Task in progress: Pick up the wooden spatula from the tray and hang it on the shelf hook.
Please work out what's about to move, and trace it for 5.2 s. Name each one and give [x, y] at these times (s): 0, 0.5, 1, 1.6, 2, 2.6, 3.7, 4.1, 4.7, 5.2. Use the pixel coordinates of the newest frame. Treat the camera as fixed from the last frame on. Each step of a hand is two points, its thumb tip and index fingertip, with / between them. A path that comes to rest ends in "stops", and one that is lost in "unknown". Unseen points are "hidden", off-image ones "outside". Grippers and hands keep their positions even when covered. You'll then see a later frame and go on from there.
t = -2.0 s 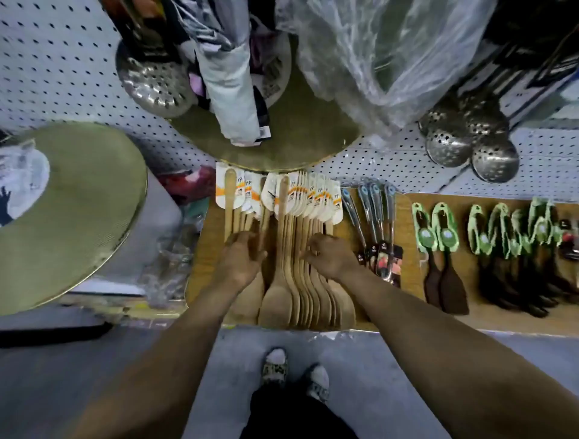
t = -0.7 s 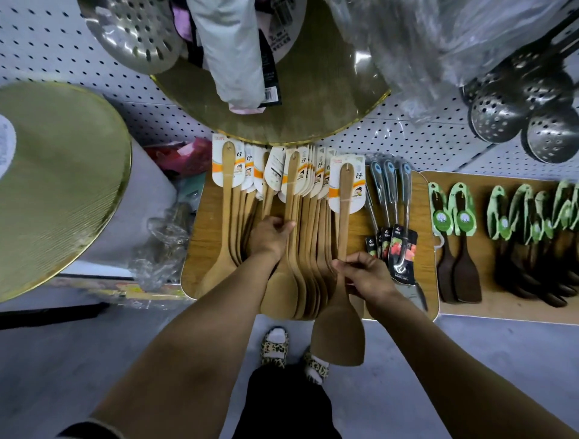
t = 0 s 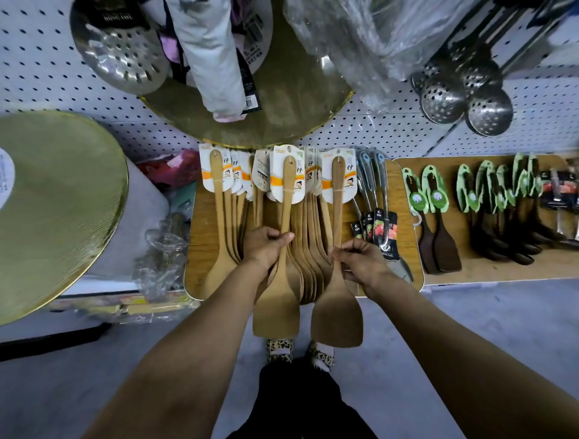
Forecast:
darker wooden spatula with card label: [337, 249] [402, 278] outside outside outside outside outside outside outside outside
wooden spatula with card label: [284, 243] [339, 267] outside outside outside outside outside outside outside outside
left hand: [292, 234]/[281, 236] [349, 264]/[341, 265] outside outside outside outside outside outside outside outside
right hand: [330, 252]/[334, 252] [391, 279]/[407, 285] outside outside outside outside outside outside outside outside

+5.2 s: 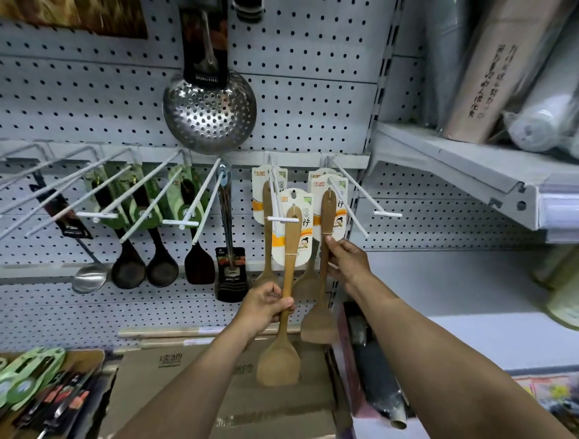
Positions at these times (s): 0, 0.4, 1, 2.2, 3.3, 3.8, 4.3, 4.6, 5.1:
wooden spatula with card label: [287, 290] [293, 314] [341, 347] [323, 272] [321, 253] [321, 253] [321, 253] hidden hidden
left hand: [291, 301]/[283, 301] [301, 328]/[292, 328] [350, 372]/[340, 371] [327, 281]/[319, 282] [315, 296]/[295, 271] outside/[147, 393] unknown
right hand: [324, 239]/[323, 246] [330, 247]/[329, 247] [373, 259]/[379, 256] [346, 198]/[346, 199] [346, 265]/[352, 242] [281, 387]/[268, 313] unknown

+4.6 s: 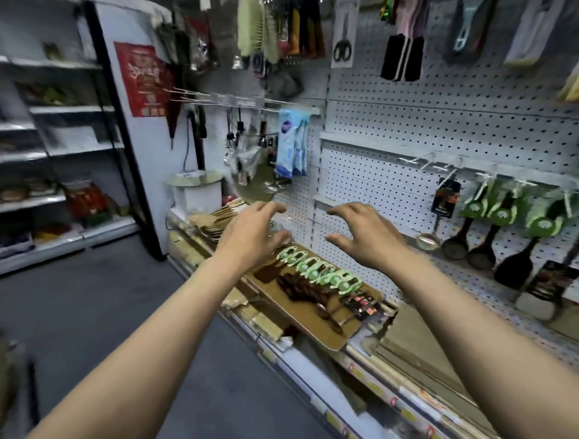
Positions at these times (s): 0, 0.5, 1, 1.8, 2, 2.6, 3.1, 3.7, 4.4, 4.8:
pale wooden spatula with card label: hidden hidden [225, 221] [225, 221] [225, 221] [228, 221] [223, 218] [209, 210] [224, 231] [270, 263]
wooden spatula with barcode card label: hidden hidden hidden [220, 216] [220, 216] [220, 216] [220, 217] [209, 214] [230, 219] [278, 231]
left hand: [291, 233]/[283, 210] [177, 194]/[173, 182] [153, 157]/[151, 149] [201, 183]/[204, 181] [209, 195]/[212, 194] [215, 209]/[217, 209] [221, 217]/[221, 215] [204, 218]/[205, 220] [226, 225]/[222, 223] [274, 239]/[271, 236]
right hand: [324, 237]/[327, 209] [202, 193]/[208, 179] [172, 159]/[179, 151] [215, 188]/[222, 191] [222, 203]/[227, 206] [229, 218]/[230, 222] [224, 215]/[227, 218] [212, 209]/[213, 209] [232, 228]/[232, 228] [285, 257]/[279, 261]

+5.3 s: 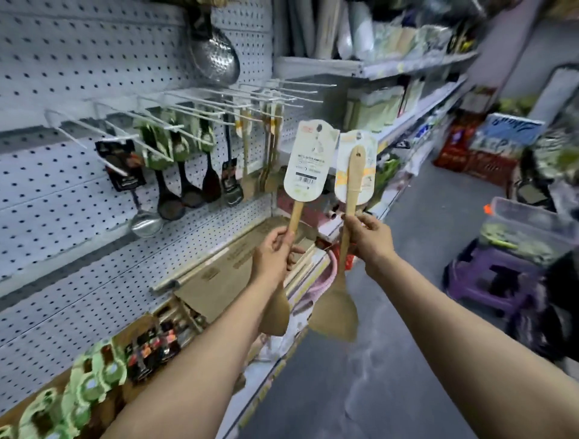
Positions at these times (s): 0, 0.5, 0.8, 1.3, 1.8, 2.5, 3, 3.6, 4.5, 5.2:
pale wooden spatula with card label: [346, 238] [364, 186] [371, 171] [345, 156] [325, 153] [301, 145] [314, 132] hidden hidden hidden
wooden spatula with barcode card label: [291, 231] [330, 183] [339, 183] [327, 178] [308, 173] [302, 169] [327, 168] [360, 154] [348, 156] [331, 150]
left hand: [290, 234]/[293, 233] [332, 188]/[331, 184] [342, 186]/[341, 184] [330, 180]/[328, 178] [312, 174]/[309, 173] [305, 171]/[303, 170] [330, 171]/[328, 169] [355, 158]/[350, 154] [343, 158]/[341, 160] [327, 158]/[324, 160]
right hand: [346, 217]/[345, 224] [359, 167]/[364, 168] [360, 149]/[366, 156] [335, 136]/[340, 143] [318, 140]/[322, 145] [295, 134]/[296, 138] [317, 125]/[316, 129] [358, 116]/[345, 109] [335, 113]/[335, 116] [321, 106]/[326, 111]

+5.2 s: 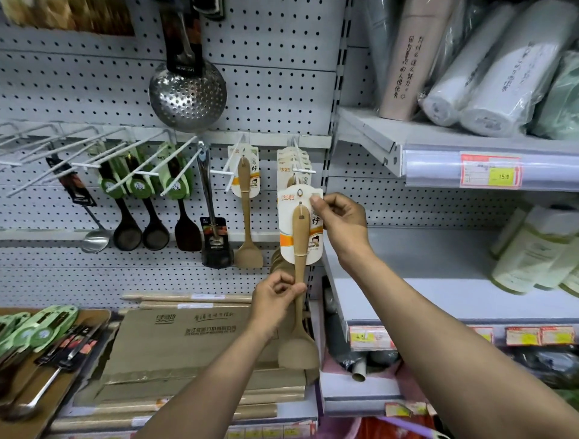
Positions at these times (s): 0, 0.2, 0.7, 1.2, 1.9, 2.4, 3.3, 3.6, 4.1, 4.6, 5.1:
wooden spatula with barcode card label: [299, 281] [298, 274] [293, 249] [292, 238] stops
left hand: [304, 287]/[296, 288] [302, 281]/[295, 282] [297, 253]/[291, 253] [296, 246]/[289, 245] [262, 263]/[251, 239] [30, 353]/outside unknown
right hand: [312, 198]/[315, 210] [312, 195]/[313, 202] [306, 182]/[305, 181] [306, 178]/[306, 181] [296, 227]/[303, 211] [122, 316]/[120, 256] unknown

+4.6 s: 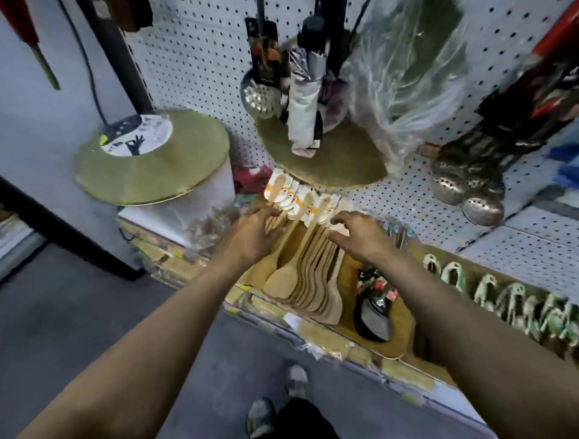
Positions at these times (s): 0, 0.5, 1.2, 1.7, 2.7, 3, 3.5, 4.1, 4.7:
wide wooden spatula with card label: [301, 247] [301, 247] [313, 257] [317, 273] outside outside hidden hidden hidden
light wooden spatula with card label: [283, 238] [283, 238] [286, 239] [278, 255] outside outside hidden hidden outside
left hand: [283, 231]/[277, 215] [281, 235]/[279, 229] [297, 230]/[287, 226] [282, 242]/[280, 244] outside outside unknown
right hand: [324, 233]/[330, 226] [294, 237]/[310, 240] [307, 246]/[313, 247] [314, 258]/[323, 258] outside outside unknown

